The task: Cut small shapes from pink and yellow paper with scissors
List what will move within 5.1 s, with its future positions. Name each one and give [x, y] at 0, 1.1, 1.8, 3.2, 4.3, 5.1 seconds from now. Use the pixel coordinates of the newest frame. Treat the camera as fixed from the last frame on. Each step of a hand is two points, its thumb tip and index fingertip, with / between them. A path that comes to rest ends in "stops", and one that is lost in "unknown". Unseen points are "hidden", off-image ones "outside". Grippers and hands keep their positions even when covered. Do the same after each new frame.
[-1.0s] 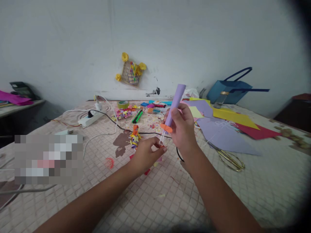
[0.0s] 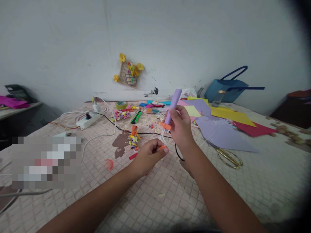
purple paper tube with black dots: [172, 109] [178, 107] [180, 106] [179, 106] [181, 105] [182, 105]
left hand: [169, 149]/[164, 152] [164, 148]/[164, 148] [169, 150]/[166, 148] [155, 144]/[156, 148] [162, 147]/[161, 148] [167, 147]/[164, 149]
right hand: [171, 109]/[173, 110] [178, 107]/[179, 108] [179, 106]/[180, 108] [178, 106]/[178, 107] [182, 105]/[180, 109] [183, 105]/[180, 109]

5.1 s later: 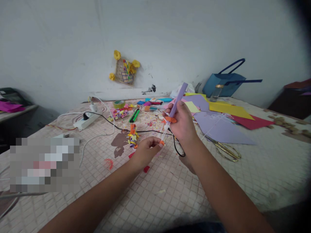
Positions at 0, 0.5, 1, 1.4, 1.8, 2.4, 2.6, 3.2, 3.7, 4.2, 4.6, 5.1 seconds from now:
purple paper tube with black dots: [178, 101] [177, 102] [177, 102] [177, 101] [177, 101] [173, 104] [175, 104] [173, 108] [173, 109] [170, 108] [145, 121] [142, 123]
small orange paper piece: [161, 143] [164, 147] [163, 146] [163, 145] [162, 144] [160, 143] [159, 142] [157, 138] [154, 137] [148, 132] [140, 124] [137, 125]
left hand: [165, 144]/[163, 146] [167, 147]/[164, 149] [167, 148]/[164, 149] [166, 147]/[162, 148] [165, 146]/[162, 146] [163, 143]/[159, 135] [162, 143]/[161, 138] [158, 139]/[158, 137] [155, 137]/[153, 137] [149, 132]/[147, 131] [141, 124]/[138, 123] [138, 123]/[136, 121]
right hand: [179, 101]/[177, 105] [177, 102]/[177, 105] [177, 102]/[177, 105] [178, 102]/[177, 105] [178, 101]/[179, 102] [175, 105]/[177, 103] [175, 104]/[178, 103] [174, 106]/[175, 105] [175, 106]/[177, 106] [171, 108]/[172, 106] [148, 127]/[147, 120] [145, 129]/[146, 123]

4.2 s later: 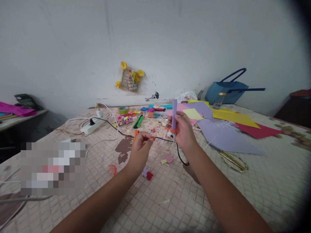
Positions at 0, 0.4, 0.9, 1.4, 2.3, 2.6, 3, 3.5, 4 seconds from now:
purple paper tube with black dots: [174, 116] [150, 128] [147, 130] [147, 130] [147, 131] [147, 131] [146, 132] [147, 134] [149, 131]
small orange paper piece: [153, 138] [146, 131] [142, 132] [142, 130] [142, 131] [142, 131] [143, 131] [147, 131] [147, 133]
left hand: [153, 139]/[151, 138] [146, 131]/[143, 129] [143, 130]/[141, 128] [142, 130]/[139, 128] [142, 130]/[139, 129] [142, 130]/[139, 129] [144, 130]/[140, 130] [147, 131]/[144, 133] [148, 133]/[145, 132]
right hand: [175, 116]/[176, 114] [153, 134]/[152, 127] [149, 136]/[150, 131] [148, 138]/[151, 131] [148, 137]/[151, 131] [148, 138]/[149, 131] [146, 139]/[149, 133] [149, 133]/[149, 133] [150, 133]/[152, 133]

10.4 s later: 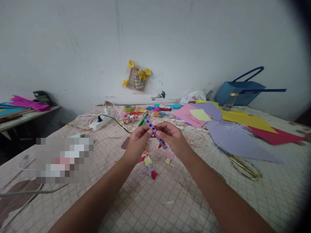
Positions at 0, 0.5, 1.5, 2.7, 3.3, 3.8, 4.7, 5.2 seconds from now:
purple paper tube with black dots: [156, 133] [160, 127] hidden [159, 141] stops
small orange paper piece: hidden [142, 131] [152, 143] [149, 171] [149, 172] [150, 162] [151, 149] [152, 150]
left hand: [153, 132]/[153, 131] [144, 133]/[144, 134] [149, 147]/[154, 146] [149, 169]/[148, 166] [147, 170]/[145, 171] [149, 154]/[149, 159] [152, 154]/[153, 149] [153, 149]/[153, 149]
right hand: [157, 132]/[156, 128] [161, 129]/[162, 124] [154, 146]/[152, 143] [154, 171]/[152, 164] [153, 171]/[144, 146] [154, 162]/[146, 142] [155, 148]/[153, 132] [154, 147]/[153, 132]

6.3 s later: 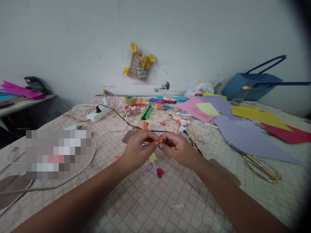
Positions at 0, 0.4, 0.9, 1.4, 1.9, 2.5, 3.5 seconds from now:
left hand: [158, 143]/[159, 141] [157, 144]/[158, 141] [157, 145]/[159, 140] [157, 144]/[159, 140] [157, 144]/[157, 134] [157, 144]/[160, 141] [156, 141]/[155, 131]

